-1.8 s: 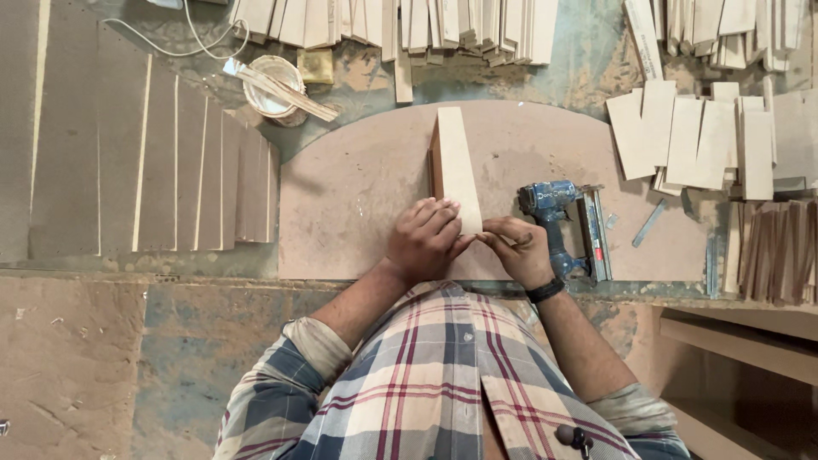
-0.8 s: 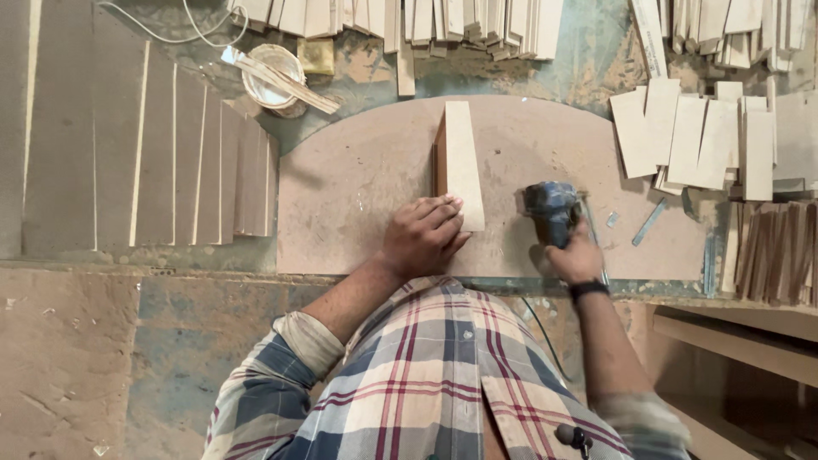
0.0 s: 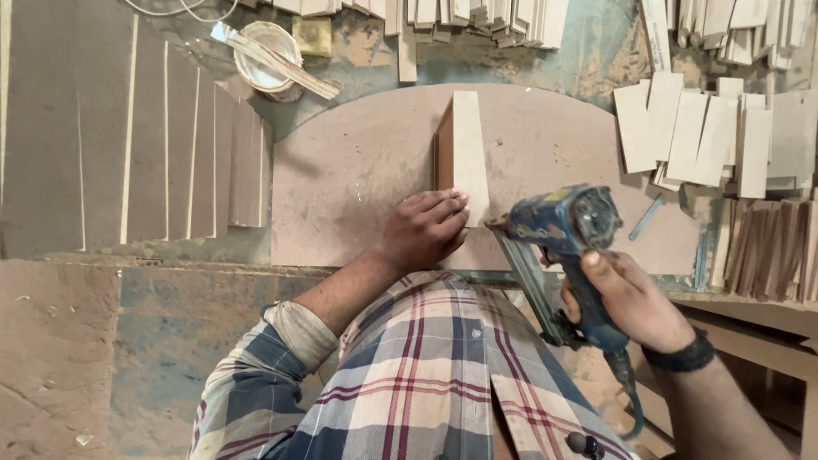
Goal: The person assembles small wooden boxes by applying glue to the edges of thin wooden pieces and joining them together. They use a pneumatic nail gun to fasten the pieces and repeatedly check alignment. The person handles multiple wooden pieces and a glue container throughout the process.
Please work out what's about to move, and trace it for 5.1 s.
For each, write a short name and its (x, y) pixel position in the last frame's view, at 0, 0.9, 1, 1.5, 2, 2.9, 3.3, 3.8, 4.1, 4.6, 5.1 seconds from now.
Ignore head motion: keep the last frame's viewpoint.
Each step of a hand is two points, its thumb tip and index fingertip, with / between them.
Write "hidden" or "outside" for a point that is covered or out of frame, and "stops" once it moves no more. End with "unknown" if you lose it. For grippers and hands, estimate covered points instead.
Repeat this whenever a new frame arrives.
small open wooden box: (463, 160) (462, 158) (461, 158) (458, 157) (455, 154) (456, 154) (489, 203) (472, 177) stops
blue pneumatic nail gun: (562, 256) (554, 250) (549, 251) (534, 248) (522, 252) (572, 199) (572, 220) stops
left hand: (465, 228)/(463, 213) (452, 223)/(465, 212) (450, 223)/(465, 211) (451, 225)/(463, 212) (451, 235)/(458, 179) (492, 213)/(449, 133) (446, 197)/(504, 150) (457, 221)/(455, 184) (477, 247)/(480, 229) stops
right hand: (589, 253)/(569, 295) (581, 240)/(557, 269) (577, 242)/(547, 264) (566, 238)/(539, 257) (552, 239)/(531, 260) (567, 214)/(597, 198) (511, 239)/(536, 205) (484, 242)/(488, 220) (494, 244)/(496, 232) stops

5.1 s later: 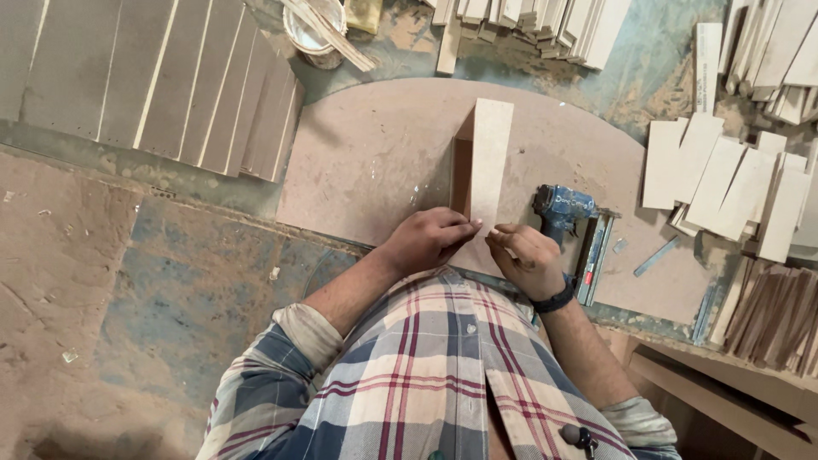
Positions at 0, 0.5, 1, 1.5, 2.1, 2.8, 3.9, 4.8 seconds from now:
blue pneumatic nail gun: (571, 230) (571, 230) (571, 230) (571, 230) (566, 232) (579, 259) (533, 264) (542, 270)
left hand: (470, 238)/(480, 227) (449, 240)/(456, 221) (459, 230)/(459, 225) (458, 228)/(465, 215) (461, 236)/(473, 206) (469, 236)/(478, 220) (462, 239)/(476, 218) (460, 243)/(477, 218)
right hand: (491, 240)/(496, 234) (483, 241)/(507, 214) (462, 233)/(463, 227) (459, 233)/(461, 223) (531, 258)/(546, 241) (574, 251)/(569, 261) (553, 264)/(546, 305) (556, 271)/(551, 314)

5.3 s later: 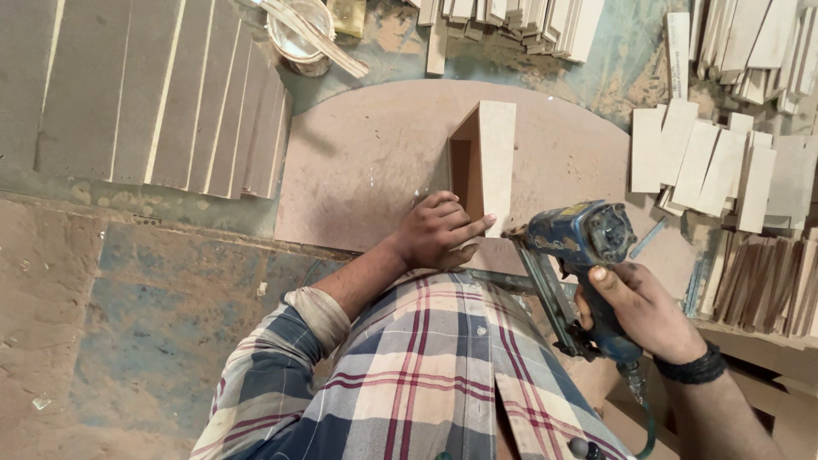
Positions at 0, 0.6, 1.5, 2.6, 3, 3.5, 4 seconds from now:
small open wooden box: (487, 166) (441, 171) (472, 169) (473, 170) (469, 168) (458, 159) (464, 165)
blue pneumatic nail gun: (580, 268) (576, 219) (584, 230) (584, 230) (584, 230) (566, 228) (552, 227)
left hand: (477, 241)/(493, 217) (435, 211)/(409, 171) (468, 254)/(465, 198) (470, 259)/(465, 246) (476, 243)/(473, 233) (467, 225)/(467, 220) (471, 239)/(471, 226)
right hand: (595, 266)/(582, 302) (555, 234)/(581, 212) (491, 240)/(493, 216) (481, 240)/(482, 220) (497, 239)/(488, 220) (458, 164)/(475, 148) (540, 210)/(541, 221)

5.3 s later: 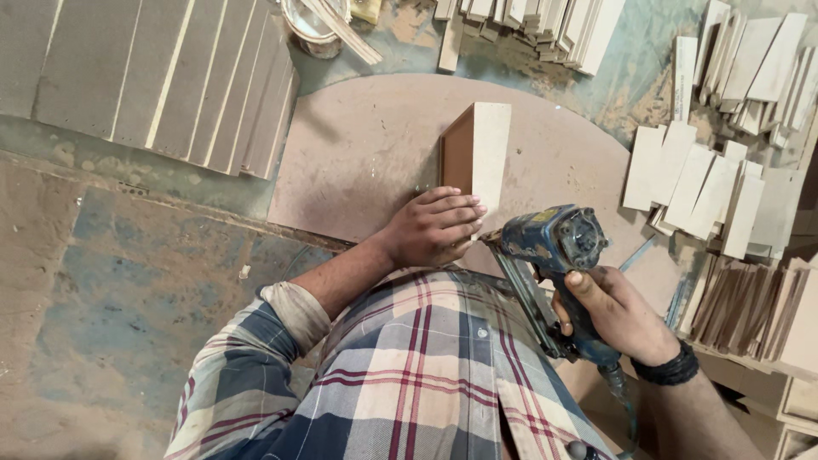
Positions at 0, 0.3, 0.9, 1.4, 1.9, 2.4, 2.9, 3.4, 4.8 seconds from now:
small open wooden box: (478, 164) (478, 162) (477, 163) (430, 168) (470, 157) outside outside outside hidden
blue pneumatic nail gun: (556, 268) (551, 272) (559, 271) (561, 214) (552, 219) stops
left hand: (470, 240)/(478, 225) (469, 239)/(477, 227) (469, 238)/(475, 227) (428, 214)/(398, 153) (375, 200)/(379, 125) (252, 204)/(249, 137) (238, 209)/(245, 196) (334, 214)/(345, 211) (573, 261)/(558, 274)
right hand: (570, 270)/(562, 312) (565, 275)/(561, 314) (577, 271)/(569, 313) (550, 243)/(571, 231) (531, 219)/(535, 170) outside outside outside unknown

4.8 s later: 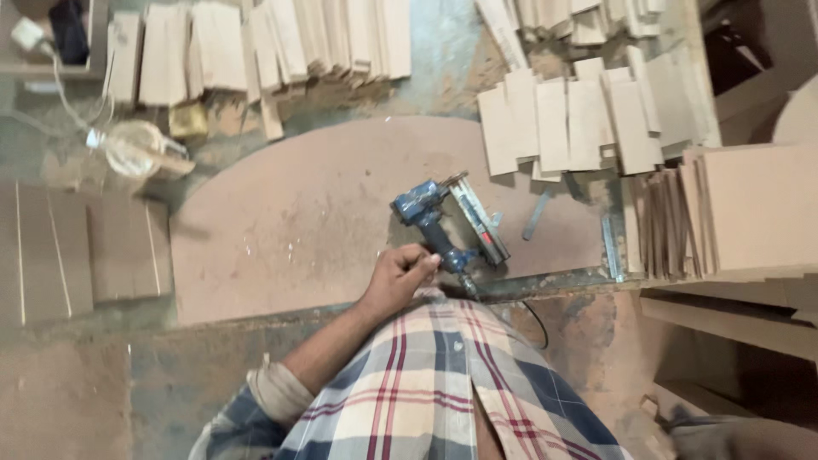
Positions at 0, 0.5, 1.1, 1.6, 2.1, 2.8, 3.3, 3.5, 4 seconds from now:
blue pneumatic nail gun: (447, 224) (447, 224) (447, 224) (465, 237) (475, 232) stops
thin grooved wooden strip: (496, 130) (496, 130) (496, 130) (496, 130) (476, 102) (277, 211) (274, 212) (308, 232) (331, 252)
thin grooved wooden strip: hidden hidden hidden hidden hidden (368, 28) (409, 176) (390, 220) (348, 255)
left hand: (434, 258)/(429, 276) (430, 266)/(425, 279) (416, 263)/(417, 276) (386, 275)/(391, 287) (400, 255)/(398, 264) (279, 214)/(296, 205) (294, 228)/(276, 194) (327, 248)/(310, 213) (338, 271)/(323, 230)

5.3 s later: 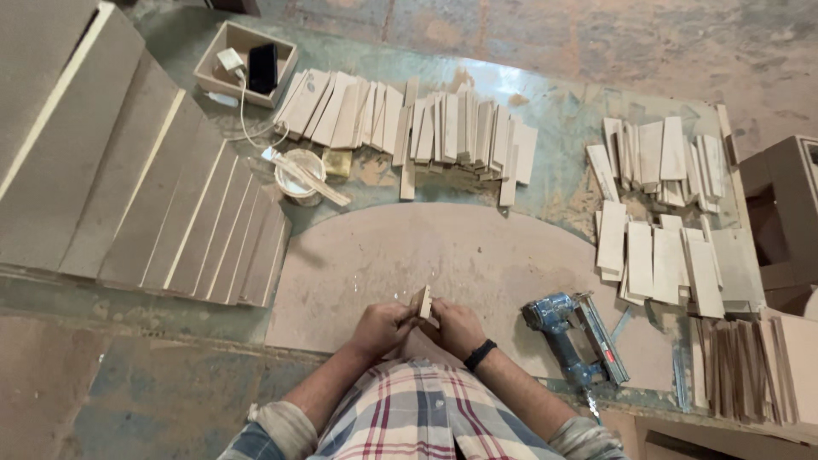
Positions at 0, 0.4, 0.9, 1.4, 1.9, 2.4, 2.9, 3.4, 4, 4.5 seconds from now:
thin grooved wooden strip: (423, 303) (422, 302) (414, 299) (408, 276) (432, 292) (356, 312) (288, 328) (357, 270) (410, 287) (403, 283)
thin grooved wooden strip: (428, 307) (427, 305) (425, 304) (419, 266) (445, 286) (357, 305) (291, 323) (361, 264) (411, 280) (403, 276)
wooden glue applicator stick: (307, 178) (307, 178) (307, 178) (307, 178) (307, 178) (307, 178) (326, 170) (407, 294) (470, 319) (459, 318)
left hand: (417, 321)/(417, 314) (413, 319)/(417, 311) (422, 312)/(410, 311) (388, 261)/(387, 271) (425, 293)/(417, 297) (351, 327)/(343, 313) (285, 346)/(277, 338) (351, 283)/(346, 272) (399, 305)/(397, 289) (394, 303)/(394, 289)
right hand: (420, 321)/(426, 306) (419, 322)/(422, 308) (423, 322)/(426, 297) (449, 320)/(459, 298) (455, 330)/(464, 290) (379, 284)/(375, 268) (337, 196)/(332, 187) (431, 324)/(418, 301) (479, 351)/(472, 318) (480, 355)/(467, 324)

